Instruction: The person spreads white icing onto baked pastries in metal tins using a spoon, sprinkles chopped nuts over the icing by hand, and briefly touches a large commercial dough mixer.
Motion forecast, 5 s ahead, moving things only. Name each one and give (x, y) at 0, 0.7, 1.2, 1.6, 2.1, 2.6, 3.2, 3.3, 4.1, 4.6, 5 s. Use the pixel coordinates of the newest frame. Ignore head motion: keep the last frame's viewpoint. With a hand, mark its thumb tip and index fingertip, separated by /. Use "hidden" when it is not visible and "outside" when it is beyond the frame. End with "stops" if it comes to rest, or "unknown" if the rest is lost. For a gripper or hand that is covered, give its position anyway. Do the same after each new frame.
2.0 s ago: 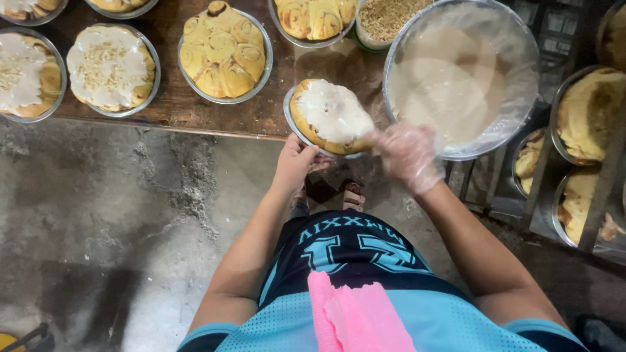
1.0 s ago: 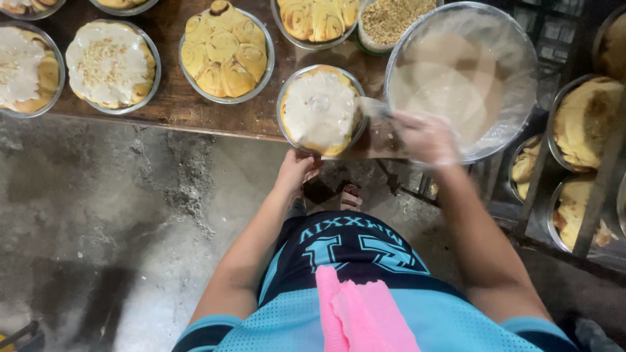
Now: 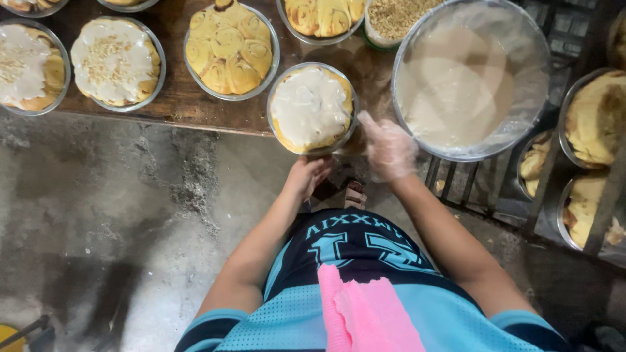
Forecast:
metal tin of iced pastry: (312, 109) (314, 105) (319, 108) (313, 109) (284, 87) (338, 52) (333, 52) (336, 52) (325, 63) (330, 55) (311, 58)
metal spoon: (358, 116) (337, 114) (496, 122) (483, 128) (465, 136) stops
left hand: (319, 162)/(319, 151) (313, 141)/(315, 138) (310, 146)/(308, 137) (293, 146)/(294, 140) (269, 142)/(267, 126) (310, 102)/(311, 86) (307, 105)/(307, 88) (308, 106)/(308, 89) (301, 114)/(301, 97) (304, 109)/(305, 90) (283, 118)/(283, 98)
right hand: (377, 136)/(363, 117) (360, 133)/(346, 120) (506, 138)/(509, 145) (446, 63)/(445, 52) (390, 22)/(392, 23) (366, 9)/(366, 7) (354, 10)/outside (351, 12)/outside outside (317, 8)/(307, 5) outside

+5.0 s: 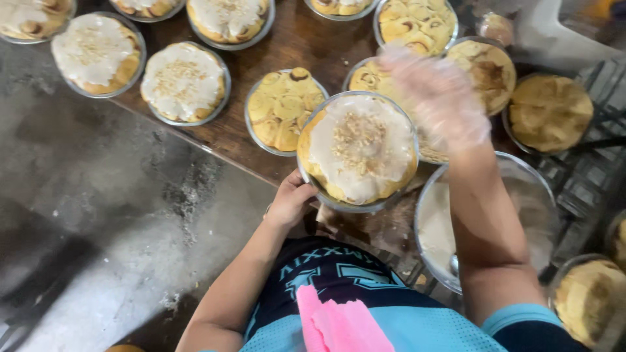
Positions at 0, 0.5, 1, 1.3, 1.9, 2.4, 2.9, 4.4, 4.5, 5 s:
metal tin of iced pastry: (358, 151) (204, 83) (274, 54) (304, 48) (333, 84) stops
metal tin of swirl pastry with a small knob: (285, 110) (311, 110) (324, 177) (325, 188) (291, 164) (344, 179) (344, 179) (349, 192) (349, 191) (356, 181)
metal spoon: (456, 267) (456, 267) (456, 267) (456, 267) (474, 262) (485, 277) (445, 247) (380, 206) (381, 218) (449, 248)
left hand: (313, 187)/(319, 170) (213, 160)/(211, 145) (278, 107)/(279, 102) (295, 99)/(292, 95) (256, 185)/(257, 178) (322, 205)/(319, 185) (379, 246)/(386, 228) (318, 209)/(321, 200) (317, 206)/(321, 197) (316, 200)/(320, 194)
right hand: (409, 86)/(405, 62) (331, 134)/(335, 128) (354, 200)/(354, 201) (354, 215)/(354, 215) (469, 282)/(467, 271) (479, 283)/(474, 274) (443, 256)/(434, 241) (388, 212)/(386, 207) (384, 220)/(381, 214) (454, 249)/(450, 239)

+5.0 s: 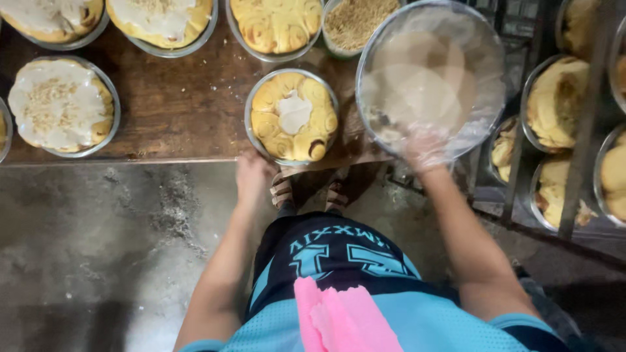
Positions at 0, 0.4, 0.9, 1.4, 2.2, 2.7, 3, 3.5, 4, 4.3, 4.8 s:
metal spoon: (399, 132) (338, 118) (301, 115) (311, 140) (388, 132) (311, 121) (312, 143) (353, 138) (383, 135) (302, 126) (294, 149)
left hand: (264, 154)/(266, 148) (288, 154)/(288, 147) (269, 155)/(269, 141) (263, 147)/(262, 140) (289, 156)/(286, 148) (296, 156)/(290, 143) (296, 152)/(290, 140) (270, 151)/(267, 139) (284, 159)/(283, 151) (293, 149)/(292, 141) (299, 149)/(296, 141)
right hand: (411, 132)/(405, 125) (359, 127)/(352, 118) (334, 130)/(319, 122) (340, 140)/(328, 136) (394, 141)/(384, 131) (336, 128)/(330, 125) (341, 143)/(328, 132) (390, 144)/(388, 142) (393, 141)/(384, 133) (330, 134)/(321, 125) (324, 142)/(319, 139)

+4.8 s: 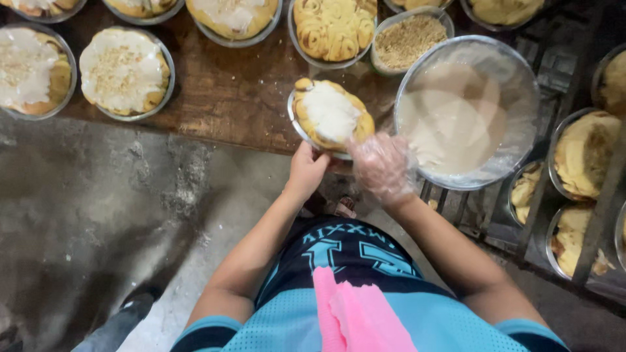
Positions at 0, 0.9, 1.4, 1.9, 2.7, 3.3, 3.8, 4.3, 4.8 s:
metal tin of swirl pastry with a small knob: (330, 117) (317, 118) (331, 124) (327, 125) (326, 125) (333, 127) (329, 127) (310, 120) (317, 121)
metal spoon: (344, 143) (428, 160) (347, 140) (343, 150) (396, 150) (355, 133) (347, 144) (426, 163) (354, 125)
left hand: (331, 152)/(330, 144) (297, 159)/(296, 152) (325, 157)/(324, 150) (329, 160)/(327, 151) (314, 162)/(313, 157) (331, 159)/(329, 148) (322, 157)/(321, 147) (290, 161)/(289, 153) (314, 157)/(314, 149)
right hand: (362, 148)/(356, 144) (439, 171)/(433, 162) (366, 150)/(359, 142) (358, 165)/(352, 152) (404, 157)/(398, 147) (363, 146)/(364, 139) (371, 159)/(361, 149) (433, 170)/(429, 163) (358, 139)/(356, 136)

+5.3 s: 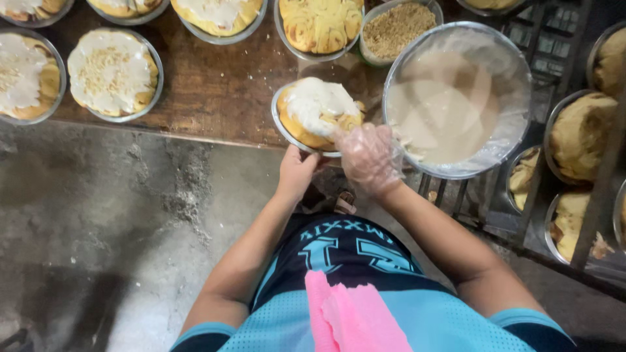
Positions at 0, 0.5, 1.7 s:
metal spoon: (335, 131) (343, 139) (345, 140)
right hand: (342, 137)/(344, 136) (358, 152)/(360, 144) (359, 151)/(357, 143)

